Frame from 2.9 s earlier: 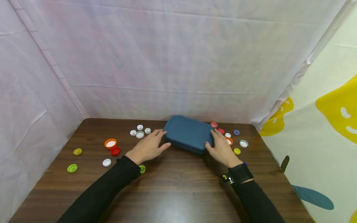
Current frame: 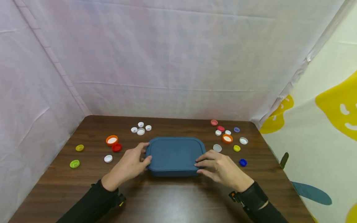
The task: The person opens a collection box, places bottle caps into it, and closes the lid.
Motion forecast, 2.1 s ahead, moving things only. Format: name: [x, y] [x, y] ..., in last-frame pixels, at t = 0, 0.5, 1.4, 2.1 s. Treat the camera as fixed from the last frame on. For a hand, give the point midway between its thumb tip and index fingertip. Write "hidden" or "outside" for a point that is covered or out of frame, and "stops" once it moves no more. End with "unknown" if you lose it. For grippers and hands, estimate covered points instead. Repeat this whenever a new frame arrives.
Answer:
blue plastic box: [176, 164] [175, 165] [176, 156] [177, 157]
blue box lid: [176, 154] [175, 151] [180, 121] [184, 127]
right hand: [195, 170] [197, 162] [198, 119] [198, 117]

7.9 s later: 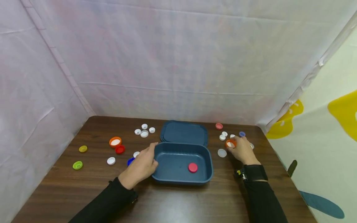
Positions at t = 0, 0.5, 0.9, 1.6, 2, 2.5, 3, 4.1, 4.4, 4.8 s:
large orange cap with white liner: [230, 144] [228, 143] [215, 141] [182, 172] stops
translucent grey cap: [222, 153] [222, 153] [222, 153] [222, 153] [222, 153] [221, 153] [221, 153] [217, 147] [211, 147] [195, 162]
right hand: [228, 143] [225, 143] [211, 141] [182, 168] [187, 159] [203, 144] [214, 145] [211, 147] [204, 148] [190, 164]

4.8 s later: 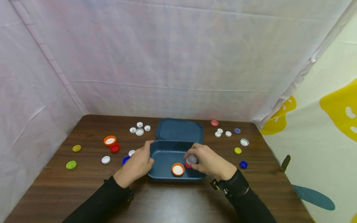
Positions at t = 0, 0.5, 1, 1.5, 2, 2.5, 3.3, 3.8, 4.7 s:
translucent grey cap: [191, 160] [191, 174] stops
pink bottle cap: [214, 123] [214, 123] [214, 123] [214, 123] [214, 123] [213, 125] [207, 126] [193, 149] [195, 159]
right hand: [186, 162] [186, 167] [189, 155] [206, 129] [212, 123] [210, 125] [202, 127] [189, 151] [191, 146]

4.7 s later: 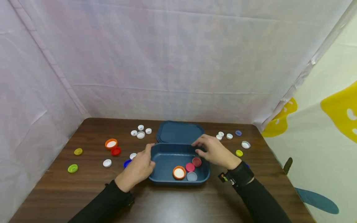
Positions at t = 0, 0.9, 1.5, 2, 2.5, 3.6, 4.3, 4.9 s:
small lavender cap: [238, 133] [236, 135] [235, 135] [235, 133] [213, 137] [189, 168] stops
right hand: [193, 149] [231, 129] [232, 135] [229, 133] [209, 138] [188, 157] [217, 138] [238, 139]

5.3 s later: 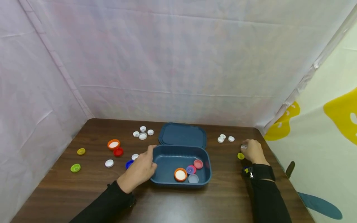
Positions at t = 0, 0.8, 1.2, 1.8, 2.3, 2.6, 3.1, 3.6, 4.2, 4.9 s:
wide white bottle cap: [244, 147] [237, 143] [221, 141] [192, 161] [187, 159] stops
right hand: [241, 146] [232, 141] [216, 140] [188, 160] [188, 159] [190, 157] [204, 140] [221, 136] [225, 140] [223, 142]

